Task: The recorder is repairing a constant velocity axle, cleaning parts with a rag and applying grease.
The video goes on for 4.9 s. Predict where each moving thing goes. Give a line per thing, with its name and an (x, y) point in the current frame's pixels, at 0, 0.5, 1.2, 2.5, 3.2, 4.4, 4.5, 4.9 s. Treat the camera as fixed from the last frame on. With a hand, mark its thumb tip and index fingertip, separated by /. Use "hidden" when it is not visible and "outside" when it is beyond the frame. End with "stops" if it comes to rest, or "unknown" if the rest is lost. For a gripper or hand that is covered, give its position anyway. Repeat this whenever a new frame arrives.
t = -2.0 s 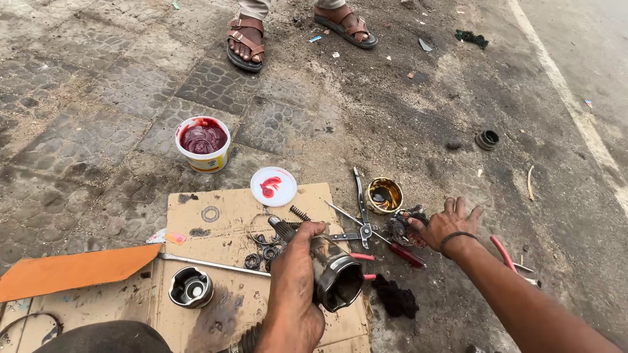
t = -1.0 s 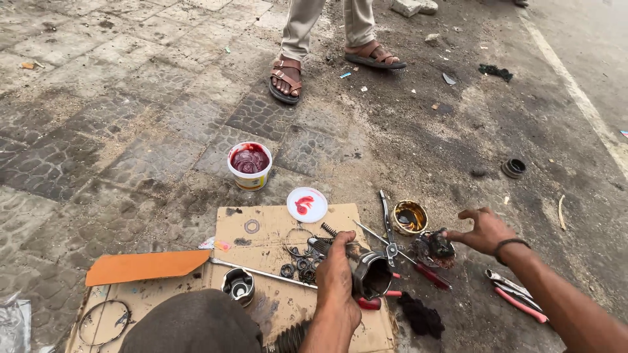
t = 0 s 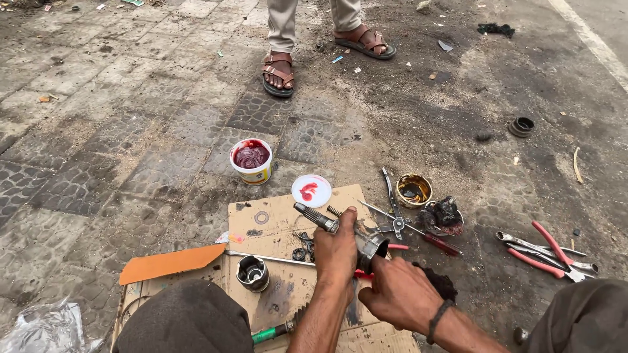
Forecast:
metal CV joint housing with splined shaft: (363, 243) (355, 242) (352, 235) (360, 228) (356, 226) (351, 225) (348, 225) (346, 219)
black greasy rag: (442, 284) (442, 284) (442, 284) (442, 284) (442, 284) (442, 284) (442, 284) (415, 273)
left hand: (352, 211)/(347, 229) (339, 208)/(341, 224) (333, 205)/(339, 222) (337, 205)/(363, 215) (339, 199)/(352, 216) (329, 194)/(345, 207) (328, 195)/(344, 207) (324, 194)/(348, 205)
right hand: (370, 289)/(381, 285) (370, 301)/(357, 251) (455, 201)/(462, 192) (409, 235)/(368, 215) (390, 270)/(369, 228) (422, 219)/(444, 219) (444, 213)/(450, 214) (424, 271)/(429, 263)

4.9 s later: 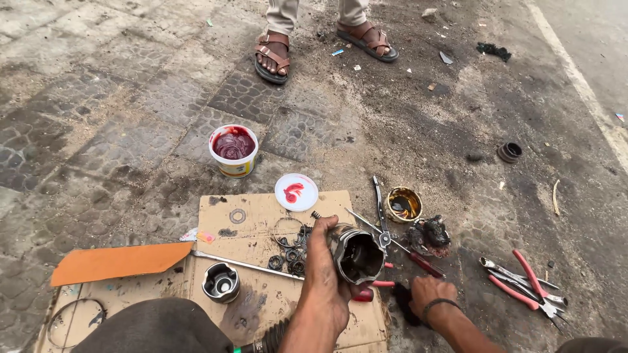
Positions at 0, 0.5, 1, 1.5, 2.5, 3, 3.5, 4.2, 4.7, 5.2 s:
metal CV joint housing with splined shaft: (353, 252) (357, 259) (348, 288) (319, 269) (306, 272) (326, 277) (318, 271) (339, 278) (340, 285) (340, 285)
black greasy rag: (403, 299) (438, 289) (364, 303) (414, 287) (364, 299) (345, 304) (354, 286) (354, 287) (351, 296) (354, 301)
left hand: (330, 217)/(355, 232) (329, 227)/(346, 240) (328, 249)/(330, 261) (293, 233)/(312, 243) (317, 258)/(297, 275) (316, 254)/(301, 264) (297, 242)/(298, 260) (323, 245)/(320, 252) (324, 243)/(306, 251) (324, 244)/(314, 251)
right hand: (417, 302)/(422, 293) (472, 305)/(475, 282) outside/(359, 304) (423, 319)/(410, 291) unknown

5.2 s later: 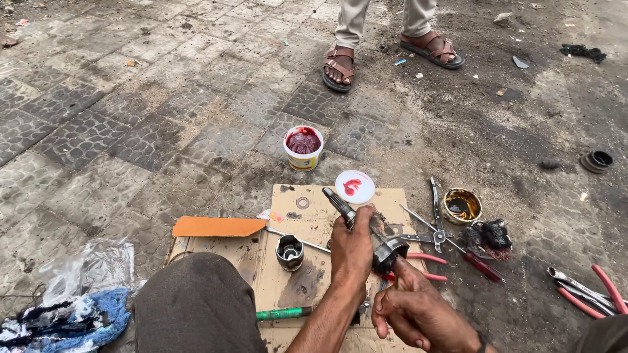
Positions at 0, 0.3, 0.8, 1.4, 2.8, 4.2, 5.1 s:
metal CV joint housing with splined shaft: (381, 245) (373, 235) (366, 219) (367, 223) (369, 234) (392, 253) (358, 233)
black greasy rag: (392, 261) (385, 252) (438, 226) (438, 231) (411, 238) hidden (411, 276)
left hand: (368, 207)/(360, 220) (357, 199)/(352, 213) (359, 195)/(362, 206) (361, 194)/(364, 211) (368, 202)/(369, 224) (396, 226)/(357, 225) (346, 204)/(356, 221)
right hand: (386, 299)/(372, 259) (394, 284)/(382, 246) (488, 234)/(469, 240) (452, 243)/(461, 220) (419, 276)/(426, 241) (392, 294)/(394, 291) (435, 294)/(425, 279)

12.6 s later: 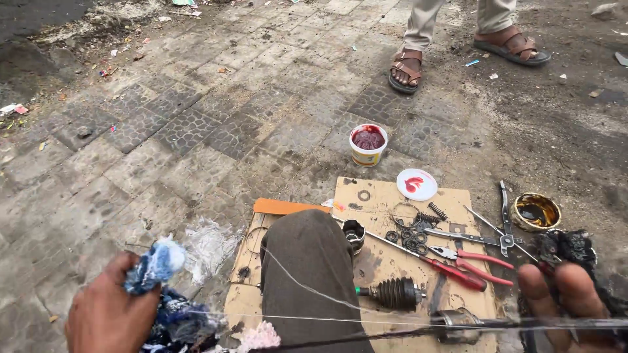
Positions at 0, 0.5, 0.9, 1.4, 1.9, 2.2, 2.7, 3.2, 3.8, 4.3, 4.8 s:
blue, white and black bundle of cotton waste: (167, 304) (126, 292) (255, 289) stops
dark blue rag with loose white threads: hidden hidden hidden (439, 170) (494, 210) (442, 183) (460, 193) (440, 215) (441, 170) (462, 188) (493, 206)
left hand: (149, 276)/(132, 257) (121, 284)/(106, 272) (231, 254)/(205, 226) (428, 141)/(438, 148) (490, 180)/(504, 177) (429, 150)/(441, 137) (441, 158)/(447, 144) (434, 172)/(447, 168) (441, 165)/(436, 167) (462, 162)/(452, 169) (486, 195)/(480, 184)

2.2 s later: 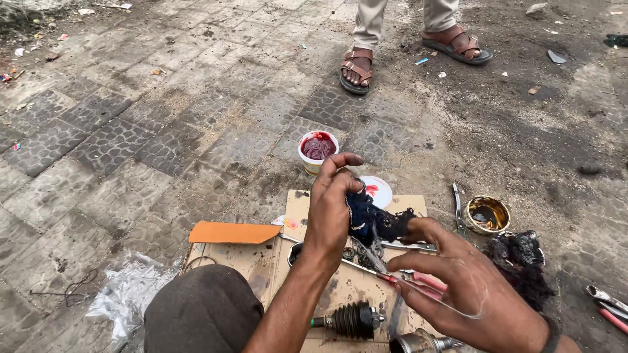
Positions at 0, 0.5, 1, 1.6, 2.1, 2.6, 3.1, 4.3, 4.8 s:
metal CV joint housing with splined shaft: (417, 343) (417, 343) (417, 343) (417, 343) (417, 343) (417, 343) (417, 343) (438, 282) (418, 234)
dark blue rag with loose white threads: (371, 220) (390, 229) (372, 249) (370, 198) (392, 216) (424, 237) (417, 224) (596, 176) (440, 211)
left hand: (354, 184)/(365, 167) (368, 189)/(373, 173) (362, 202)/(375, 196) (370, 194)/(365, 193) (390, 190)/(381, 195) (416, 227)/(410, 213) (404, 200)/(425, 212) (437, 302)/(412, 236) (430, 261)/(386, 197)
right hand: (404, 290)/(390, 255) (410, 325)/(388, 307) (407, 331)/(376, 302) (418, 334)/(375, 301) (406, 319)/(379, 302) (417, 245)/(435, 179) (418, 243)/(410, 197) (605, 183)/(607, 160) (448, 208)/(424, 214)

